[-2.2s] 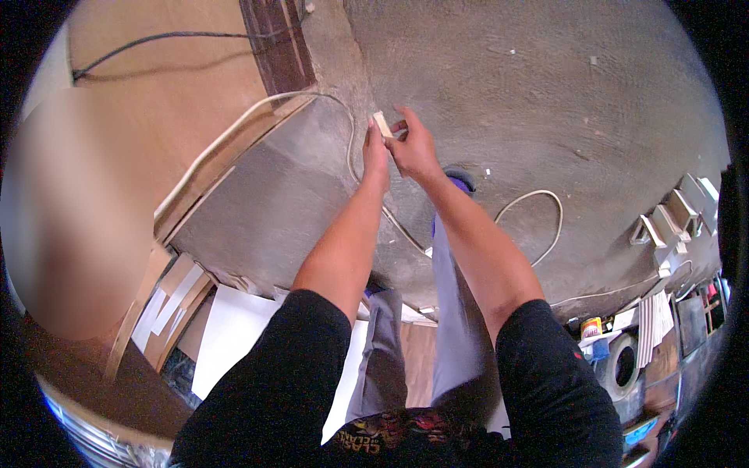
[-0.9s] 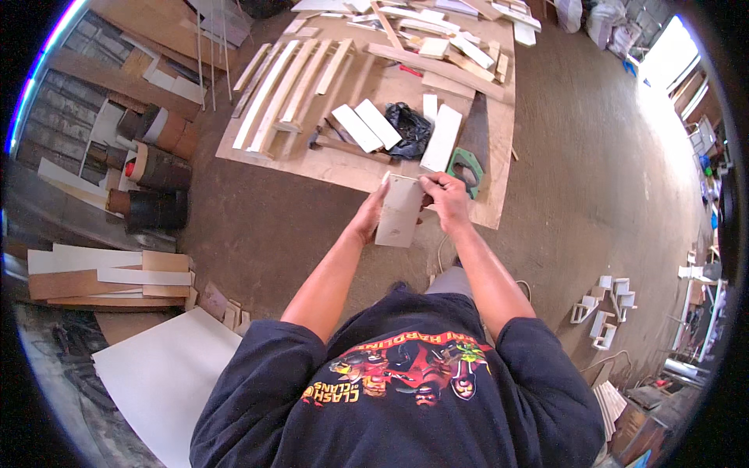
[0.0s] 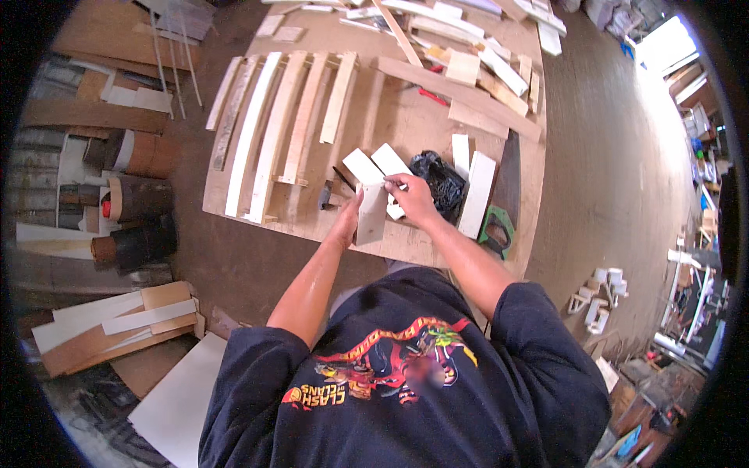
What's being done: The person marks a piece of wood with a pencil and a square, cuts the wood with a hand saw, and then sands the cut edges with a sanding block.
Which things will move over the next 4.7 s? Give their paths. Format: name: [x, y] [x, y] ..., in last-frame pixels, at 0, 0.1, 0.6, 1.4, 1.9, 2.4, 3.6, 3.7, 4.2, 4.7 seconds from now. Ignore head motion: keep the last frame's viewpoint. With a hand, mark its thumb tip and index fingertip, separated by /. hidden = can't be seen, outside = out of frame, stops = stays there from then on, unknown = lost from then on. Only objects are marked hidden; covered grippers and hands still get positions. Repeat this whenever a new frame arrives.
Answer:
white laminated wood block: [372, 213] [376, 214] [382, 215] [339, 220] [346, 210] [382, 285] [463, 436] [463, 433] [454, 412] [438, 401]
small purple-brown sanding block: hidden hidden hidden hidden [349, 177] [405, 275] [494, 453] [481, 447] [472, 426] [470, 416]
left hand: [361, 189]/[379, 197] [367, 189]/[379, 198] [377, 191]/[386, 204] [327, 201]/[343, 208] [321, 183]/[349, 188] [378, 256]/[410, 258] [482, 431]/[491, 433] [481, 429]/[491, 432] [471, 404]/[483, 410] [454, 396]/[472, 393]
right hand: [387, 186]/[386, 180] [391, 191]/[391, 182] [405, 195]/[411, 184] [374, 195]/[376, 189] [355, 190]/[355, 169] [399, 289]/[413, 274] [479, 452]/[498, 452] [467, 446]/[488, 442] [461, 430]/[478, 426] [457, 420]/[475, 416]

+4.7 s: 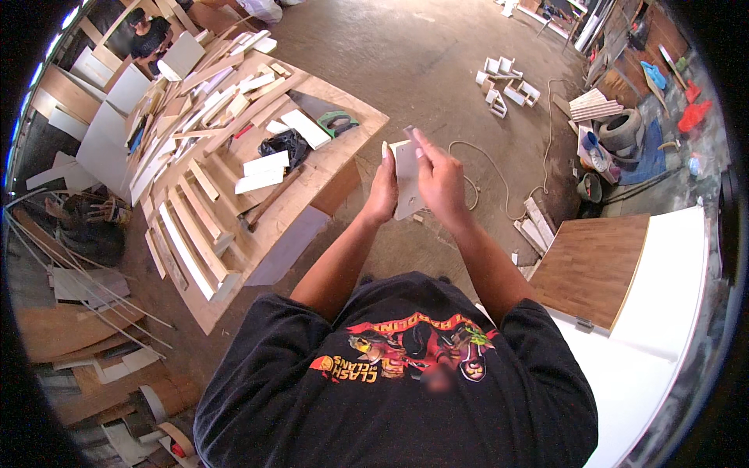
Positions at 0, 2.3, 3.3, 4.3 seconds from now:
white laminated wood block: [406, 179] [422, 171] [422, 173] [413, 171]
small purple-brown sanding block: [413, 138] [441, 147] [457, 139] [433, 188]
left hand: [379, 147]/[414, 148] [415, 181]/[428, 157] [430, 196]/[427, 151] [411, 187]/[423, 148]
right hand: [418, 154]/[414, 133] [459, 155]/[453, 137] [453, 148]/[462, 156] [447, 193]/[439, 182]

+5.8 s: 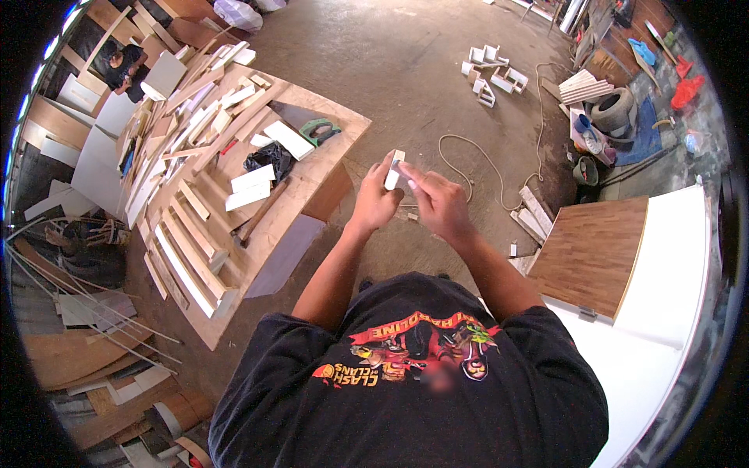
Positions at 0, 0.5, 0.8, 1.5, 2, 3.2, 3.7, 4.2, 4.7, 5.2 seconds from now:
white laminated wood block: [394, 171] [383, 176] [384, 182] [379, 196] [382, 189] [383, 194] [391, 190] [391, 194] [397, 196] [395, 181]
small purple-brown sanding block: [404, 173] [404, 173] [389, 172] [382, 165] [405, 165] [401, 165] [388, 182] [389, 186] [421, 157] [413, 158]
left hand: [397, 194]/[395, 153] [385, 193]/[380, 153] [386, 200]/[390, 182] [378, 204]/[389, 184] [373, 168]/[366, 155] [383, 196]/[396, 173] [395, 212]/[405, 175] [394, 216]/[405, 182] [401, 199]/[407, 187] [405, 187]/[404, 169]
right hand: [420, 183]/[409, 166] [415, 186]/[406, 167] [398, 180]/[387, 163] [395, 177]/[386, 159] [395, 175]/[396, 175] [411, 170]/[404, 157] [406, 183]/[396, 171] [404, 186]/[395, 177] [428, 164]/[424, 147] [421, 171]/[416, 153]

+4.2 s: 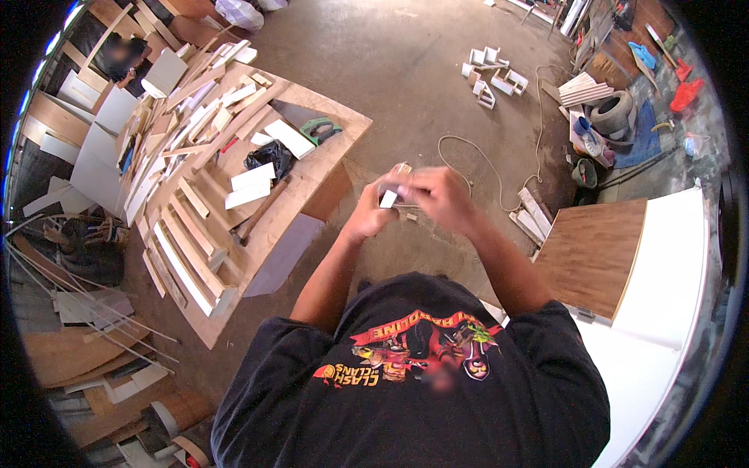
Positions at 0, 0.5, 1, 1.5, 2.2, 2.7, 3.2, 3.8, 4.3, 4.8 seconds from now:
white laminated wood block: [392, 193] [398, 195] [396, 180] [388, 187] [384, 208] [389, 204] stops
small purple-brown sanding block: [391, 185] [422, 156] [415, 157] [401, 170] [403, 162] [398, 172] [403, 162] [401, 157] [406, 157] [412, 158]
left hand: [395, 215]/[406, 181] [402, 198]/[408, 186] [407, 186]/[405, 168] [399, 188]/[397, 171] [370, 173]/[388, 183] [393, 180]/[387, 172] [401, 194]/[393, 164] [396, 198]/[394, 169] [398, 202]/[399, 167] [391, 196]/[402, 170]
right hand: [406, 184]/[397, 176] [429, 163]/[425, 147] [422, 170]/[418, 152] [418, 174]/[412, 156] [409, 172]/[400, 158] [406, 178]/[396, 165] [409, 173]/[400, 159] [408, 166]/[400, 151] [411, 170]/[403, 154] [416, 170]/[409, 156]

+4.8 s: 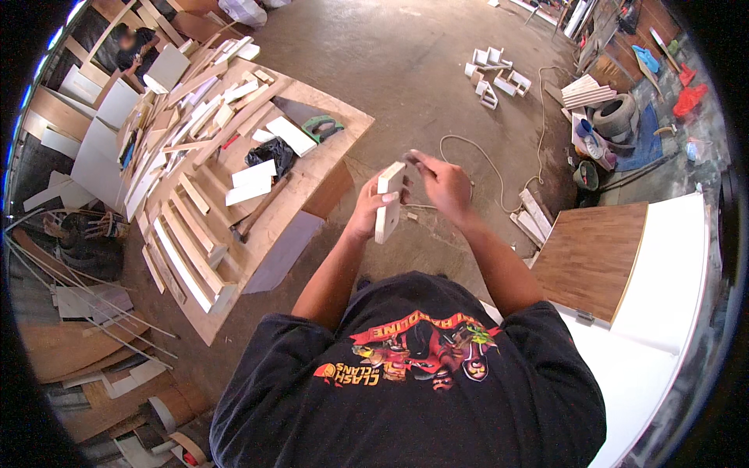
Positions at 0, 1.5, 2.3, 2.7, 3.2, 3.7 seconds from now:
small purple-brown sanding block: [413, 159] [394, 156] [410, 164] [418, 161] [393, 169] [390, 174]
left hand: [392, 196]/[403, 170] [360, 176]/[387, 166] [365, 183]/[397, 183] [375, 184]/[394, 179] [376, 188]/[378, 184] [367, 183]/[366, 172]
right hand: [418, 171]/[410, 157] [406, 168]/[401, 146] [410, 179]/[401, 159] [423, 172]/[422, 157] [405, 175]/[401, 161] [384, 186]/[382, 185]

